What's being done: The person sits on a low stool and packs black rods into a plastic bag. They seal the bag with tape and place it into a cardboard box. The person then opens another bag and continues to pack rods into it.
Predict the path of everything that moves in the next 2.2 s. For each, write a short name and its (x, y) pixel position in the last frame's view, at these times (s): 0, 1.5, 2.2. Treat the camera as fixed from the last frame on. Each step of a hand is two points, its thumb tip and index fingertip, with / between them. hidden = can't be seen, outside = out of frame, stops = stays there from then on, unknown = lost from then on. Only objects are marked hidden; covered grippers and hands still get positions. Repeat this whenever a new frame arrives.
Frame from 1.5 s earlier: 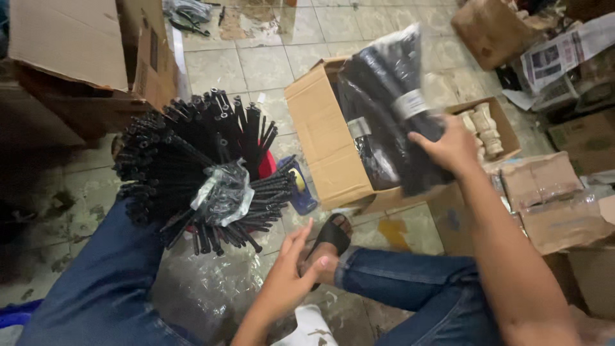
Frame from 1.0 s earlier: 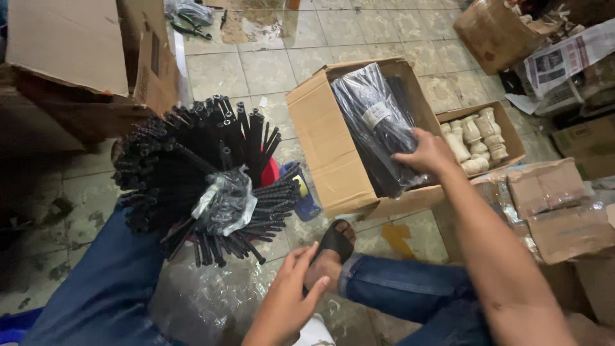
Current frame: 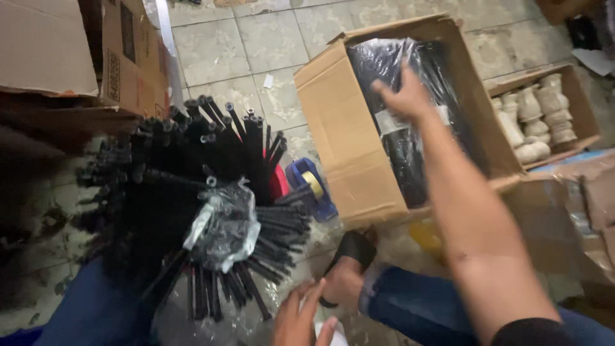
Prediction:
sealed labeled bag of black rods: (399, 120) (404, 109) (396, 105)
right hand: (374, 83)/(405, 59) (380, 114)/(399, 92) (367, 76)/(367, 51)

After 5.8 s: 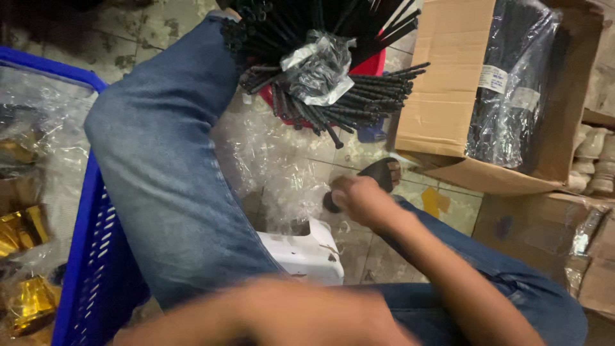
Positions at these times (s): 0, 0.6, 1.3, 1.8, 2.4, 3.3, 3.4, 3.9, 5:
clear plastic bag: (293, 197) (321, 192) (382, 180) (404, 203) (267, 182) (314, 90) (313, 89) (361, 116) (329, 257)
left hand: outside (321, 178)/(328, 169) (347, 168)/(362, 164) (367, 193)/(419, 188) (45, 180)/(73, 173) (181, 135)/(174, 94) (171, 142)/(165, 105) (194, 157)/(205, 123) outside/(337, 324)
right hand: (335, 199)/(341, 198) (372, 189)/(369, 172) (424, 158)/(424, 170) (422, 228)/(428, 191) (424, 184)/(426, 183) (503, 169)/(470, 154) (486, 163)/(469, 159) (514, 158)/(500, 163) (412, 234)/(401, 229)

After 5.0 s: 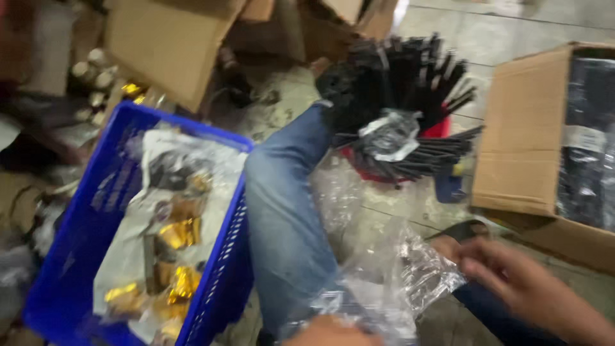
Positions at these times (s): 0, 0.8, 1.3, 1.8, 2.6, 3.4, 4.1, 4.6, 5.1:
clear plastic bag: (384, 284) (389, 245) (404, 245) (397, 253) (400, 238) (475, 252) (469, 252) (463, 249) (469, 225)
small bunch of black rods: hidden hidden hidden (459, 132) (454, 118) outside outside outside (485, 236)
left hand: outside/(386, 345) (357, 225)/(372, 223) (381, 216)/(394, 224) (383, 220)/(395, 233) (384, 212)/(394, 218) (456, 236)/(463, 211) (444, 211)/(448, 221) (443, 217)/(445, 220) (432, 227)/(459, 192)
right hand: (466, 272)/(457, 269) (439, 272)/(454, 268) (426, 283)/(429, 282) (456, 215)/(454, 228) (484, 107)/(470, 112) outside outside (609, 252)/(592, 245) (450, 227)/(453, 217)

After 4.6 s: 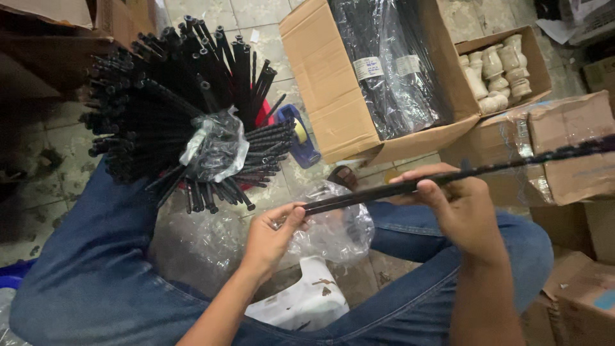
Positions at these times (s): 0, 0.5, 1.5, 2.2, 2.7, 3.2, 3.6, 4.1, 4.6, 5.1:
clear plastic bag: (334, 226) (325, 212) (329, 231) (369, 228) (349, 208) (315, 222) (322, 218) (323, 223) (332, 224) (330, 234)
small bunch of black rods: (461, 174) (340, 221) (307, 225) (330, 224) (319, 211) (305, 208) (310, 209) (317, 210) (321, 214) (321, 225)
left hand: (303, 211)/(308, 206) (298, 233)/(299, 188) (342, 288)/(357, 269) (310, 243)/(311, 224) (300, 229)/(299, 210) (278, 214)/(272, 215) (277, 237)/(281, 202) (288, 226)/(284, 208) (287, 229)/(281, 216) (281, 231)/(278, 217)
right hand: (422, 183)/(410, 179) (313, 222)/(310, 210) (303, 219)/(292, 210) (306, 238)/(296, 227) (320, 227)/(320, 214) (321, 216)/(324, 217) (319, 219)/(310, 208) (319, 216)/(325, 202) (345, 133)/(340, 123) (297, 134)/(286, 115)

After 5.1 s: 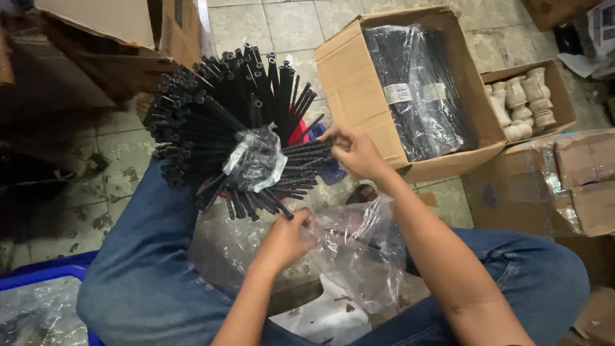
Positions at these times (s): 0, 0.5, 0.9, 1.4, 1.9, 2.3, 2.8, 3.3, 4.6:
clear plastic bag: (360, 250) (352, 251) (348, 248) (348, 248) (352, 250) (355, 249) (368, 247) (362, 246) (374, 242)
small bunch of black rods: (354, 239) (348, 244) (347, 247) (346, 252) (355, 254) (359, 252) (365, 250) hidden hidden
small bunch of black rods: (309, 146) (334, 126) (312, 138) (312, 142) (333, 133) (347, 120) (417, 87) (497, 261) (359, 241)
right hand: (330, 151)/(322, 134) (349, 121)/(350, 118) (332, 122)/(322, 126) (312, 150)/(311, 132) (337, 119)/(341, 112) (347, 113)/(336, 114) (432, 65)/(420, 72) (528, 244)/(520, 225) (354, 251)/(354, 237)

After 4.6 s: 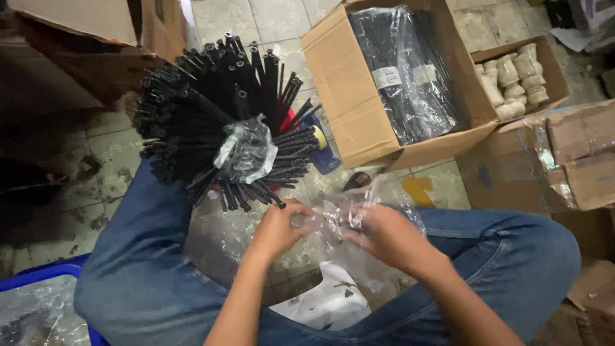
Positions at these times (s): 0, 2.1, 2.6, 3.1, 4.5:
clear plastic bag: (365, 226) (369, 236) (359, 251) (368, 237) (365, 214)
small bunch of black rods: (348, 225) (370, 248) (357, 255) hidden hidden
small bunch of black rods: (296, 140) (480, 140) hidden hidden (368, 212)
left hand: (313, 231)/(311, 219) (313, 228)/(307, 214) (310, 227)/(303, 214) (311, 224)/(307, 214) (299, 217)/(312, 205)
right hand: (345, 235)/(345, 222) (566, 5)/(545, 25) unknown

